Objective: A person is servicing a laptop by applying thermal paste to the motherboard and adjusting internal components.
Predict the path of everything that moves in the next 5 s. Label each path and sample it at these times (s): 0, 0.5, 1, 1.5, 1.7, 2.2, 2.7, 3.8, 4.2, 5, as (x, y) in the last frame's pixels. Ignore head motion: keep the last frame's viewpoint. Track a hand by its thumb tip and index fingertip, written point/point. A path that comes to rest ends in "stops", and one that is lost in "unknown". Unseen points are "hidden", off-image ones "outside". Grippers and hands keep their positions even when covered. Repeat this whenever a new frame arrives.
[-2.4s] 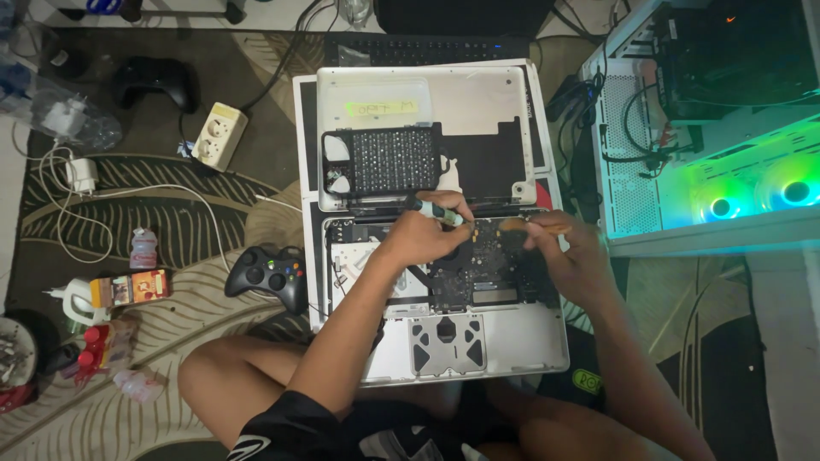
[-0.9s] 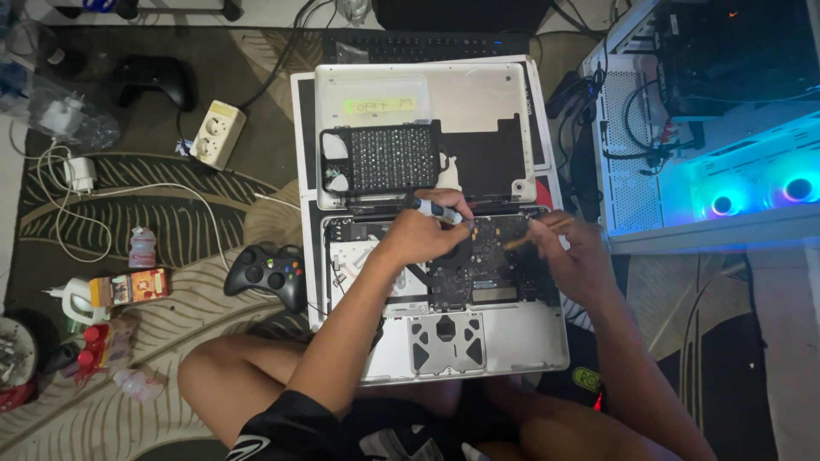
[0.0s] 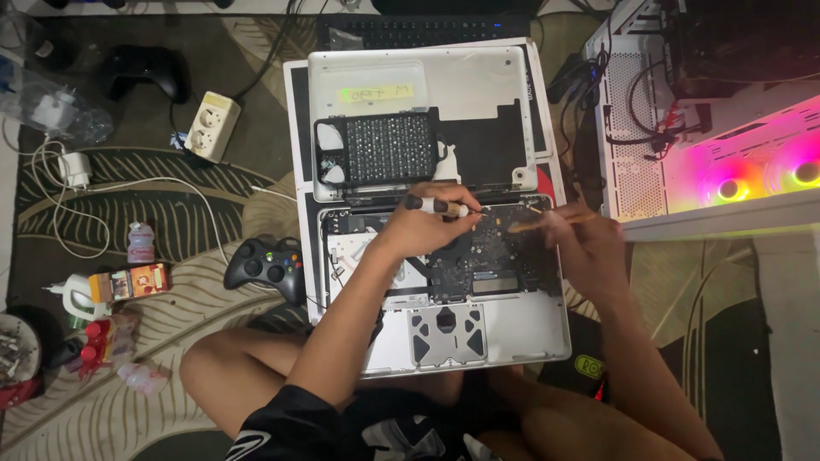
small wooden-handled brush: (548, 223) (578, 218) (575, 216) (583, 235) (570, 233) (536, 232) (516, 239) (524, 242) (532, 231) (582, 224)
right hand: (552, 219)/(544, 233) (583, 214)/(573, 236) (577, 212)/(569, 227) (587, 212)/(579, 237) (570, 219)/(565, 236) (533, 234)/(529, 241) (512, 244)/(508, 248) (518, 238)/(516, 252) (527, 234)/(529, 249) (580, 217)/(580, 240)

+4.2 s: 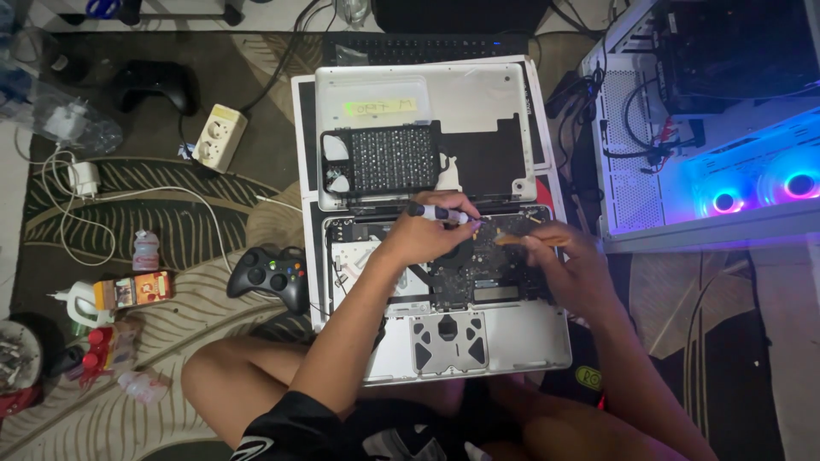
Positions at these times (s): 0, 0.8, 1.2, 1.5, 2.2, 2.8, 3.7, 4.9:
small wooden-handled brush: (530, 239) (579, 233) (571, 247) (569, 263) (566, 270) (575, 210) (551, 221) (497, 241)
right hand: (526, 242)/(528, 257) (577, 227)/(577, 249) (572, 230)/(571, 251) (563, 247)/(572, 273) (572, 241)/(572, 263) (587, 203)/(573, 223) (573, 204)/(555, 222) (507, 244)/(500, 261)

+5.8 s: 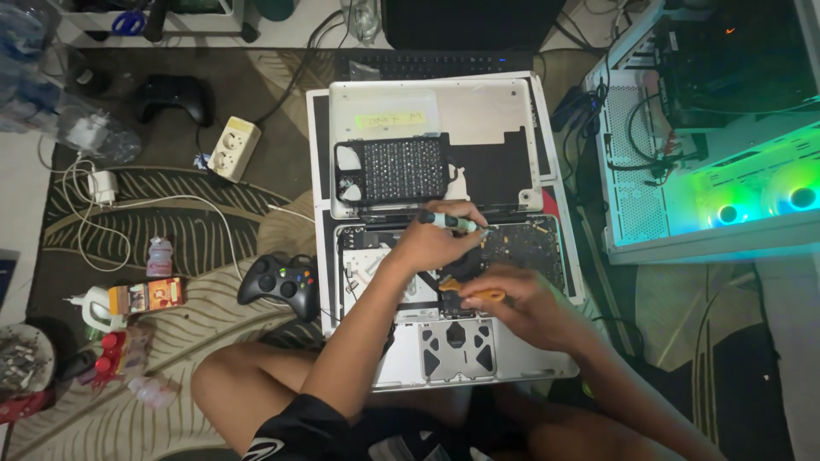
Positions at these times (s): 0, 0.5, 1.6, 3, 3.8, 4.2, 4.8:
small wooden-handled brush: (474, 291) (488, 285) (497, 275) (502, 268) (499, 280) (499, 279) (502, 269)
right hand: (473, 305)/(460, 297) (486, 290)/(479, 287) (492, 280)/(488, 286) (497, 278)/(491, 274) (493, 280)/(491, 277) (497, 281)/(494, 290) (502, 271)/(496, 275)

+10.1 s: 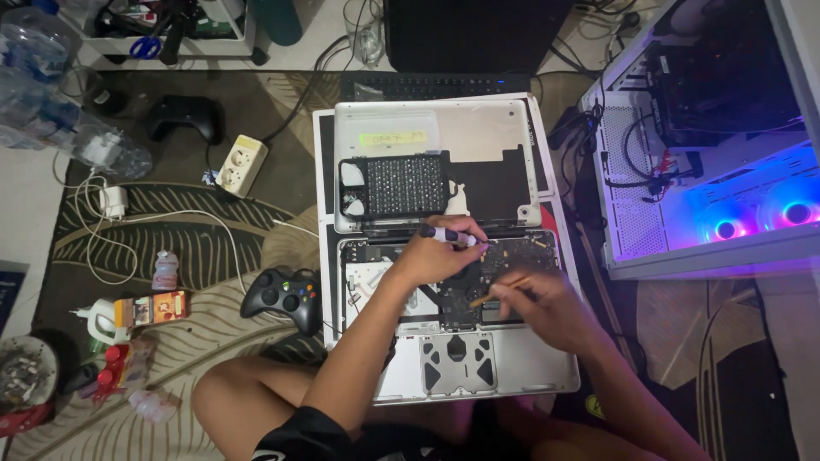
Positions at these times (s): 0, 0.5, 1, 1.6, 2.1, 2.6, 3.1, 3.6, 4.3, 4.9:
small wooden-handled brush: (500, 292) (504, 288) (505, 279) (504, 278) (502, 289) (506, 287) (509, 277) (506, 290) (510, 276) (510, 272)
right hand: (499, 293)/(498, 307) (501, 288)/(499, 293) (500, 284)/(497, 293) (500, 285)/(497, 292) (501, 286)/(499, 295) (502, 285)/(502, 296) (503, 284)/(502, 294) (502, 290)/(502, 300) (504, 281)/(501, 287) (506, 283)/(502, 293)

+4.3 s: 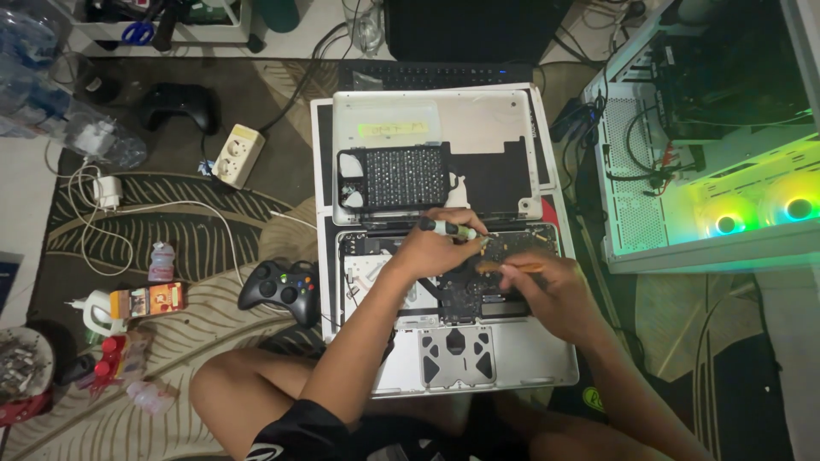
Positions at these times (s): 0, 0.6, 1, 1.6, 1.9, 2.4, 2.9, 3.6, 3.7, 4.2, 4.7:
small wooden-handled brush: (510, 268) (510, 264) (505, 285) (508, 271) (509, 273) (507, 274) (505, 285) (507, 277) (508, 267) (506, 276) (507, 281)
right hand: (504, 272)/(501, 279) (506, 274)/(502, 284) (503, 280)/(504, 298) (507, 271)/(505, 287) (503, 272)/(510, 299) (502, 274)/(505, 298) (504, 277)/(509, 304) (501, 275)/(505, 296) (503, 273)/(504, 287) (503, 278)/(502, 295) (506, 274)/(509, 296)

